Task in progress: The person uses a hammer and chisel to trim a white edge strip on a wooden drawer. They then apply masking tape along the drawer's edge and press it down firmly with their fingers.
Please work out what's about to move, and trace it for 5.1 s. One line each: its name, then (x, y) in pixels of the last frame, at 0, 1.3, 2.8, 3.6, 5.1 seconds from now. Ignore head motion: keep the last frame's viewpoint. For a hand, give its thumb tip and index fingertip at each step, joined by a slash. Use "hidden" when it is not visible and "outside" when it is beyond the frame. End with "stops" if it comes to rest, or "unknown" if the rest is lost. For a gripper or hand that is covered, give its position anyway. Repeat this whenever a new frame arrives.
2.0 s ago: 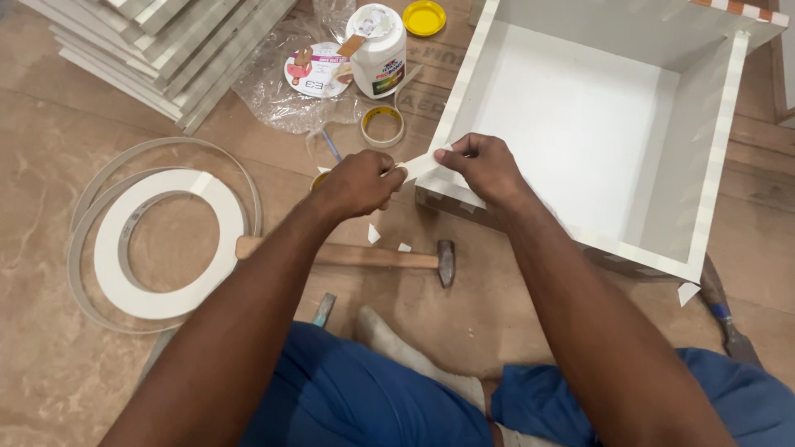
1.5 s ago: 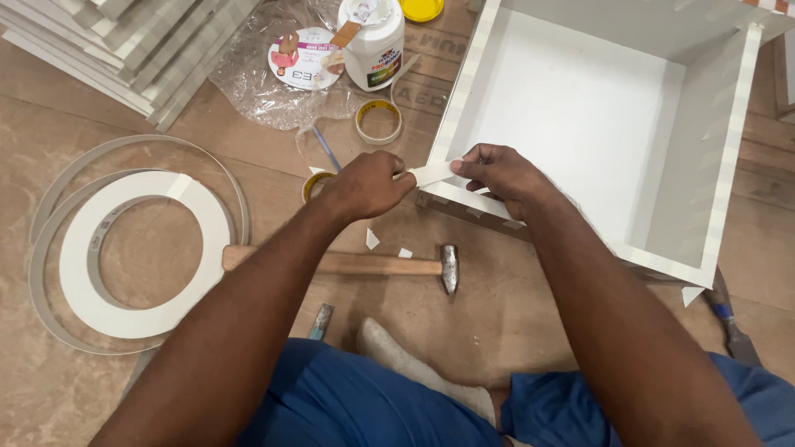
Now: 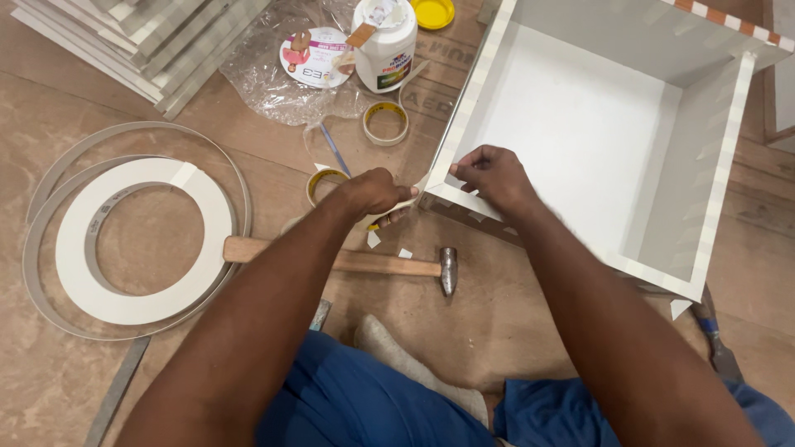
masking tape roll: (386, 211) (389, 228) (422, 255) (458, 275) (381, 190)
left hand: (418, 190)/(400, 214) (419, 196)/(404, 220) (433, 204)/(434, 237) (476, 245)/(472, 258) (388, 203)/(382, 201)
right hand: (453, 169)/(462, 172) (435, 205)/(425, 180) (425, 198)/(443, 130) (439, 213)/(451, 144) (439, 205)/(434, 173)

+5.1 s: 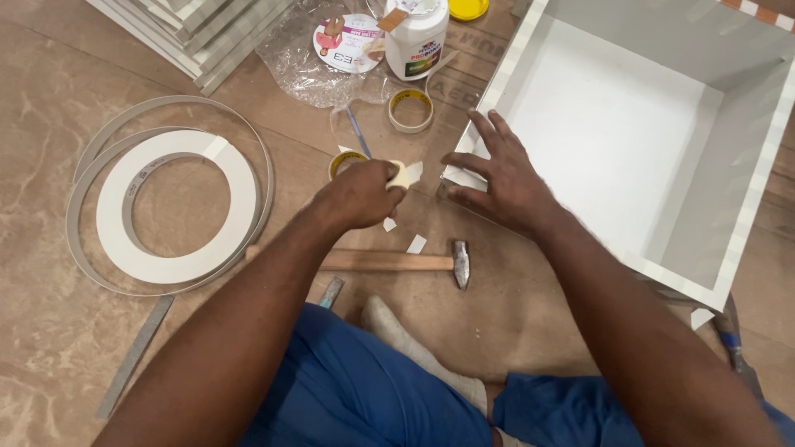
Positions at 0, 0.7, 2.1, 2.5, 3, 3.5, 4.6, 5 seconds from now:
masking tape roll: (395, 176) (396, 188) (469, 220) (466, 212) (434, 201) (455, 208) (467, 207) (466, 210)
left hand: (401, 190)/(395, 188) (400, 202)/(395, 207) (463, 195)/(479, 208) (458, 188)/(478, 204) (454, 204)/(444, 216) (467, 197)/(473, 210) (463, 189)/(484, 203) (472, 198)/(486, 210)
right hand: (452, 196)/(449, 164) (450, 193)/(446, 168) (426, 145)/(435, 137) (431, 154)/(440, 152) (487, 140)/(491, 155) (440, 126)/(448, 121) (442, 138)/(432, 130) (479, 210)/(441, 151)

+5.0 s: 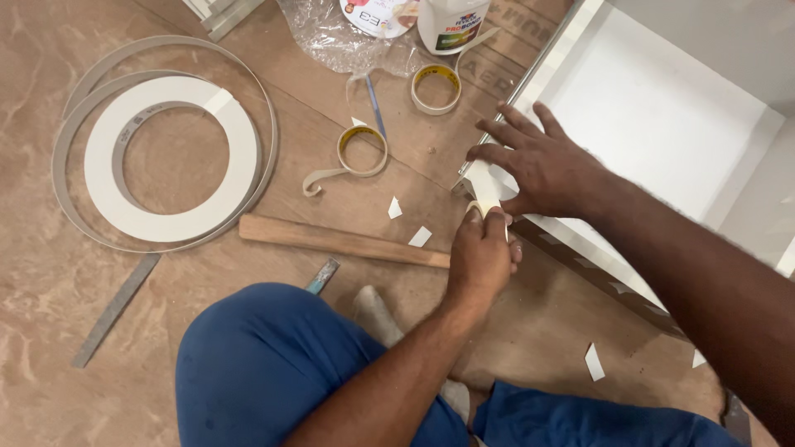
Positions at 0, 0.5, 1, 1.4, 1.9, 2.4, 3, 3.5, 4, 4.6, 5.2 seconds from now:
masking tape roll: (489, 219) (484, 223) (490, 242) (498, 270) (497, 266) (498, 262) (471, 244) (486, 250) (489, 242) (476, 216) (460, 220)
white wooden drawer: (658, 130) (658, 130) (649, 136) (646, 152) (653, 154) (654, 155) (670, 155) stops
left hand: (498, 208)/(511, 222) (494, 211)/(502, 225) (488, 219)/(503, 239) (506, 229)/(519, 256) (503, 227)/(522, 247) (501, 230)/(518, 252) (508, 275)/(489, 261) (518, 267)/(502, 274) (520, 256)/(507, 261) (492, 217)/(467, 224) (473, 229)/(450, 235)
right hand: (502, 218)/(470, 149) (500, 210)/(464, 154) (503, 212)/(459, 147) (485, 206)/(519, 171) (487, 211)/(516, 198) (491, 218)/(522, 207) (518, 231)/(522, 201) (523, 244)/(519, 237) (515, 231)/(517, 230) (511, 177)/(516, 191) (513, 180)/(516, 196)

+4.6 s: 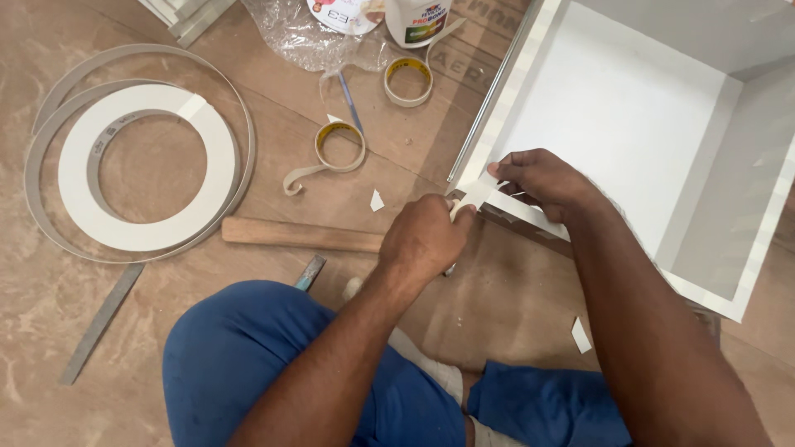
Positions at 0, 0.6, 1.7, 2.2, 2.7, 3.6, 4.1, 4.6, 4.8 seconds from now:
masking tape roll: (457, 210) (442, 215) (605, 123) (484, 190) (444, 218) (431, 209) (425, 209) (412, 196) (416, 196)
left hand: (472, 210)/(448, 218) (455, 223)/(433, 231) (645, 86)/(648, 119) (485, 196)/(478, 208) (454, 228)/(443, 225) (439, 217)/(426, 214) (436, 217)/(420, 217) (437, 208)/(419, 225) (441, 202)/(421, 226)
right hand: (490, 168)/(496, 182) (492, 171)/(496, 187) (557, 146)/(511, 174) (567, 147)/(537, 172) (506, 183)/(508, 193) (504, 181)/(504, 187) (502, 194)/(498, 195) (474, 212)/(502, 152) (462, 217)/(478, 151)

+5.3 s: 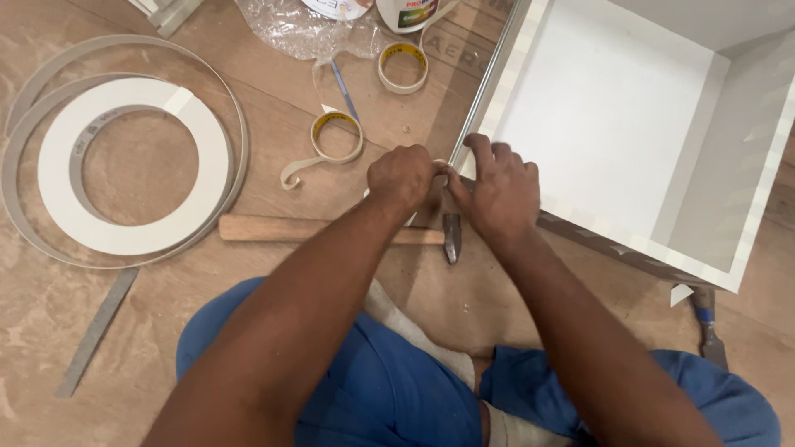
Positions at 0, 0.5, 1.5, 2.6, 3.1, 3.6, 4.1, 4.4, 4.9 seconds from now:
masking tape roll: (416, 184) (417, 147) (423, 90) (576, 222) (641, 290) (638, 299) (657, 300) (664, 311) (666, 309)
white wooden drawer: (627, 109) (627, 109) (626, 103) (581, 93) (636, 108) stops
left hand: (447, 171)/(421, 175) (448, 160)/(434, 162) (442, 98)/(416, 84) (594, 261)/(595, 227) (663, 326)/(655, 298) (664, 325)/(646, 282) (675, 329)/(663, 321) (696, 333)/(672, 329) (698, 329)/(677, 328)
right hand: (448, 173)/(470, 141) (452, 163)/(490, 96) (509, 186)/(520, 169) (638, 262)/(659, 271) (680, 243)/(671, 267) (680, 222)/(687, 241) (683, 302)/(675, 288) (706, 285)/(695, 289) (726, 269)/(726, 278)

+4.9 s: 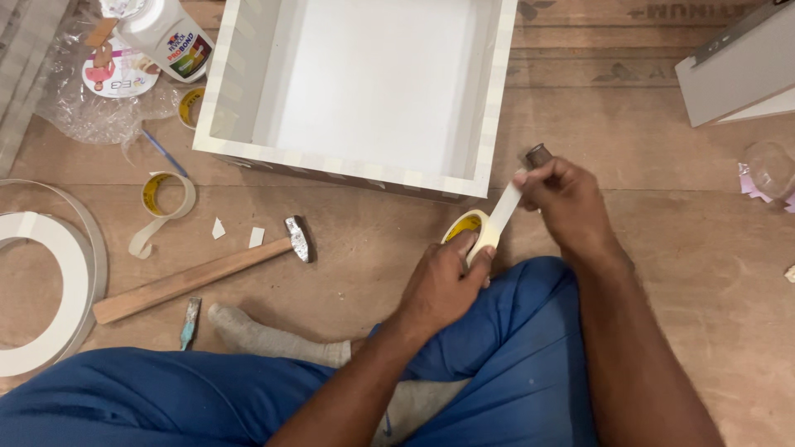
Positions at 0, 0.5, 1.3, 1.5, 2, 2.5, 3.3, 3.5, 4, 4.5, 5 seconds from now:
masking tape roll: (471, 240) (449, 205) (473, 206) (471, 206) (432, 205) (423, 212) (419, 207) (418, 207) (404, 206) (391, 205) (462, 239)
left hand: (489, 249)/(486, 255) (464, 203)/(453, 220) (486, 210)/(468, 226) (485, 212)/(465, 225) (445, 204)/(435, 218) (436, 210)/(422, 227) (439, 198)/(426, 220) (439, 197)/(425, 215) (426, 201)/(418, 218) (398, 198)/(404, 214) (467, 259)/(475, 232)
right hand: (515, 178)/(523, 186) (516, 155)/(515, 161) (500, 164)/(495, 171) (496, 166)/(494, 170) (516, 182)/(510, 141) (490, 187)/(472, 156) (457, 202)/(472, 165) (448, 203)/(476, 163) (434, 198)/(469, 164) (429, 199)/(448, 150) (474, 229)/(470, 201)

